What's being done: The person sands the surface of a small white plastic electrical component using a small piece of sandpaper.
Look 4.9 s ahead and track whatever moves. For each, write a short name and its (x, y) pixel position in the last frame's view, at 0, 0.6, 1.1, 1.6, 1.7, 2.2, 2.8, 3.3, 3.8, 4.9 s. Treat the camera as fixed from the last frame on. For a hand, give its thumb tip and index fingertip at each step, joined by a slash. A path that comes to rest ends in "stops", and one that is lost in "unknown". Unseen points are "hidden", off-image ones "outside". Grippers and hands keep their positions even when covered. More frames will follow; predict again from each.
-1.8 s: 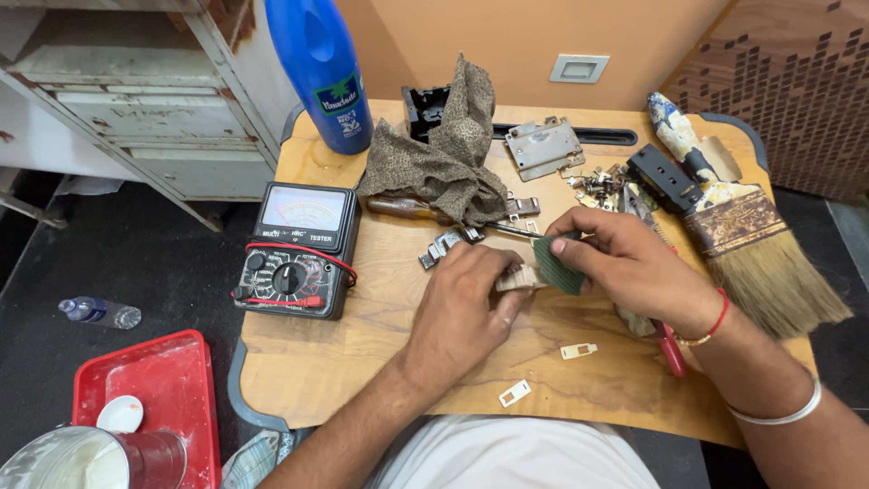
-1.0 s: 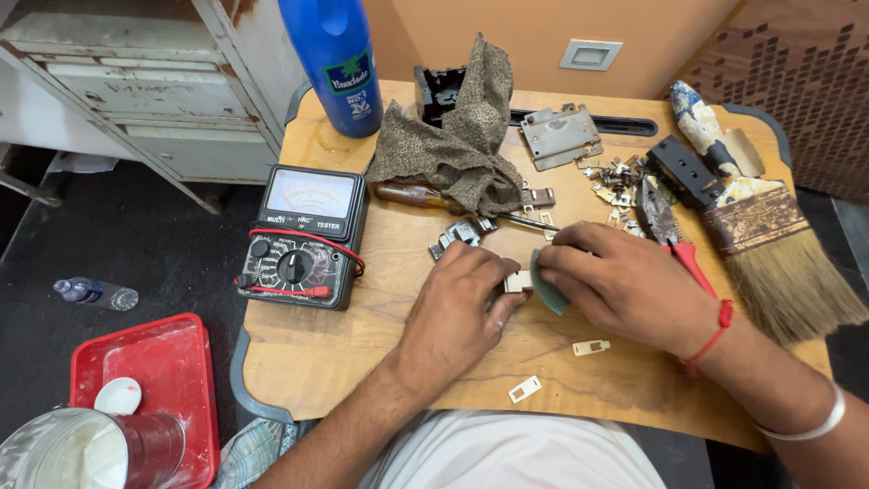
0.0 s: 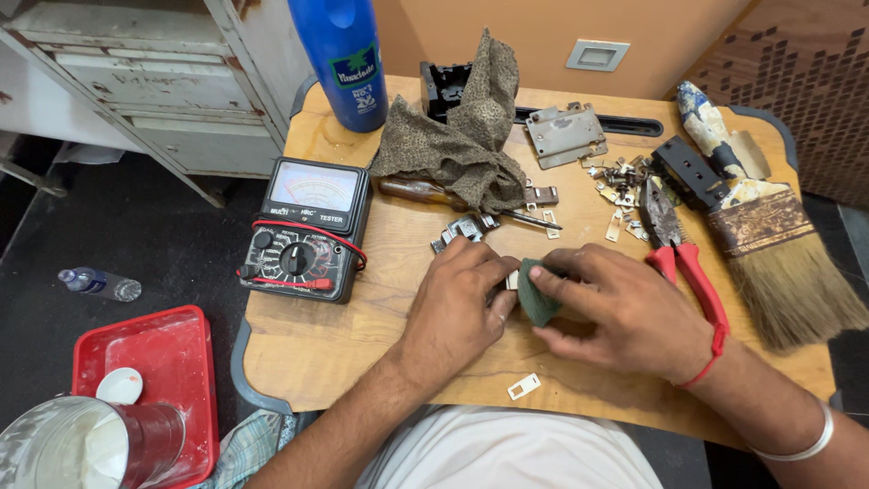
small white plastic switch housing: (513, 280) (518, 276) (552, 282) (537, 278) (528, 279) (538, 279) (544, 284) (551, 300) (551, 304) (557, 304)
green sandpaper piece: (536, 292) (559, 277) (642, 221) (624, 245) (626, 249) (618, 261) (615, 276) (574, 290) (570, 297) (596, 300)
left hand: (511, 297)/(514, 267) (516, 296)/(514, 268) (536, 284)/(534, 270) (518, 271)/(516, 268) (524, 280)/(515, 267) (544, 320)/(545, 242) (556, 325)/(555, 243) (566, 336)/(561, 252) (576, 332)/(564, 264) (569, 339)/(572, 270)
right hand: (550, 328)/(536, 269) (554, 316)/(555, 232) (643, 263)/(631, 189) (646, 241)/(620, 207) (636, 243)/(622, 208) (622, 260)/(612, 228) (611, 252)/(594, 243) (579, 258)/(580, 253) (574, 265)/(595, 260) (586, 266)/(614, 268)

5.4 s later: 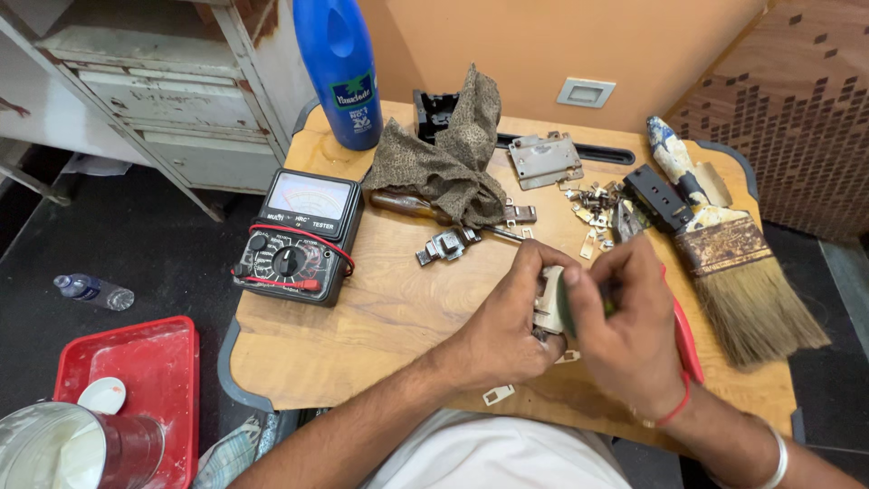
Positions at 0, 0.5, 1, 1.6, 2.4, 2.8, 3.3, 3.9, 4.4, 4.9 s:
small white plastic switch housing: (549, 300) (573, 305) (575, 296) (576, 302) (583, 310) (585, 310) (578, 306) (585, 302) (574, 294) (591, 311)
green sandpaper piece: (570, 303) (601, 279) (592, 305) (592, 299) (606, 278) (605, 281) (591, 301) (608, 273) (588, 306) (617, 267)
left hand: (560, 335)/(565, 268) (578, 327)/(587, 265) (593, 328)/(596, 262) (589, 329)/(594, 266) (586, 332)/(590, 269) (585, 337)/(586, 270) (588, 334)/(585, 267) (589, 330)/(585, 264) (596, 324)/(586, 253) (595, 338)/(589, 272)
right hand: (574, 269)/(602, 274) (608, 255)/(634, 265) (606, 259)/(633, 266) (602, 260)/(631, 265) (610, 257)/(635, 261) (613, 255)/(638, 260) (603, 262)/(627, 264) (620, 243)/(643, 233) (596, 262)/(614, 262) (615, 244)/(637, 262)

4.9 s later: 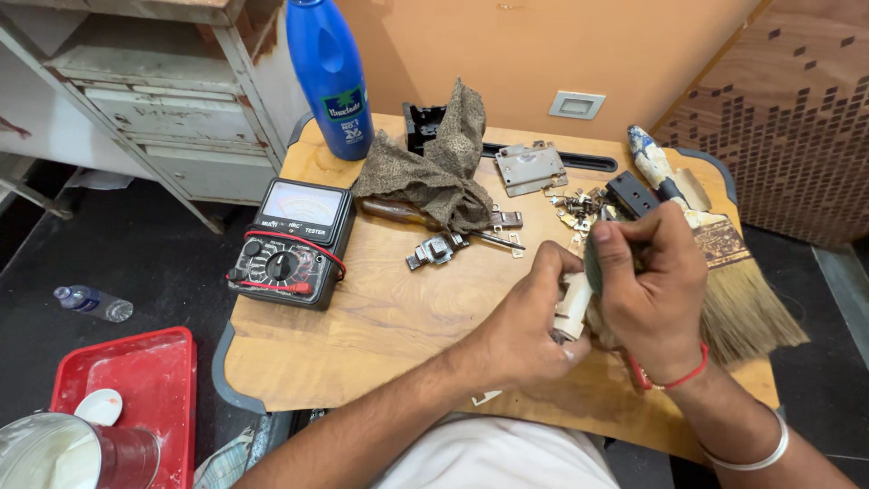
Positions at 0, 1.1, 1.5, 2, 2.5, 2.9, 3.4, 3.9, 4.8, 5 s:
small white plastic switch housing: (572, 307) (554, 294) (565, 298) (563, 305) (574, 320) (579, 294) (554, 285) (555, 300) (562, 294) (556, 298)
green sandpaper piece: (593, 264) (569, 299) (593, 263) (583, 282) (600, 286) (647, 257) (584, 290) (580, 291) (564, 331) (582, 303)
left hand: (576, 333)/(569, 269) (582, 319)/(574, 262) (572, 325)/(572, 265) (595, 332)/(586, 275) (584, 343)/(586, 287) (601, 328)/(613, 272) (579, 299)/(580, 247) (579, 311)/(583, 258) (593, 308)/(587, 265) (579, 317)/(585, 266)
right hand: (590, 242)/(612, 258) (581, 252)/(600, 269) (596, 239)/(614, 261) (590, 246)/(608, 267) (609, 242)/(628, 262) (666, 219)/(670, 216) (595, 252)/(602, 246) (588, 251)/(610, 269) (591, 276)/(613, 288) (599, 266)/(619, 284)

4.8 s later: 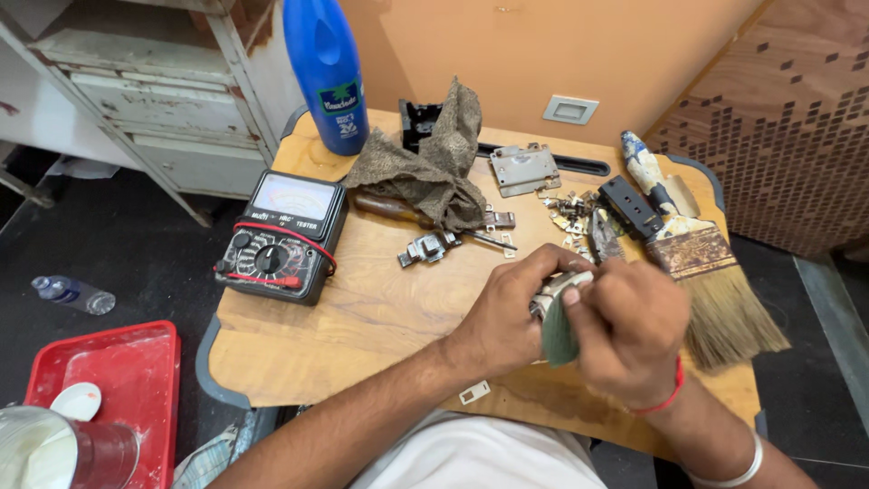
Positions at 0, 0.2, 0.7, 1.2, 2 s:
green sandpaper piece: (558, 330) (576, 303) (572, 326) (564, 319) (589, 297)
right hand: (585, 276)/(607, 288) (593, 267)/(613, 284) (591, 278)/(611, 293) (592, 272)/(609, 289) (600, 260)/(620, 277)

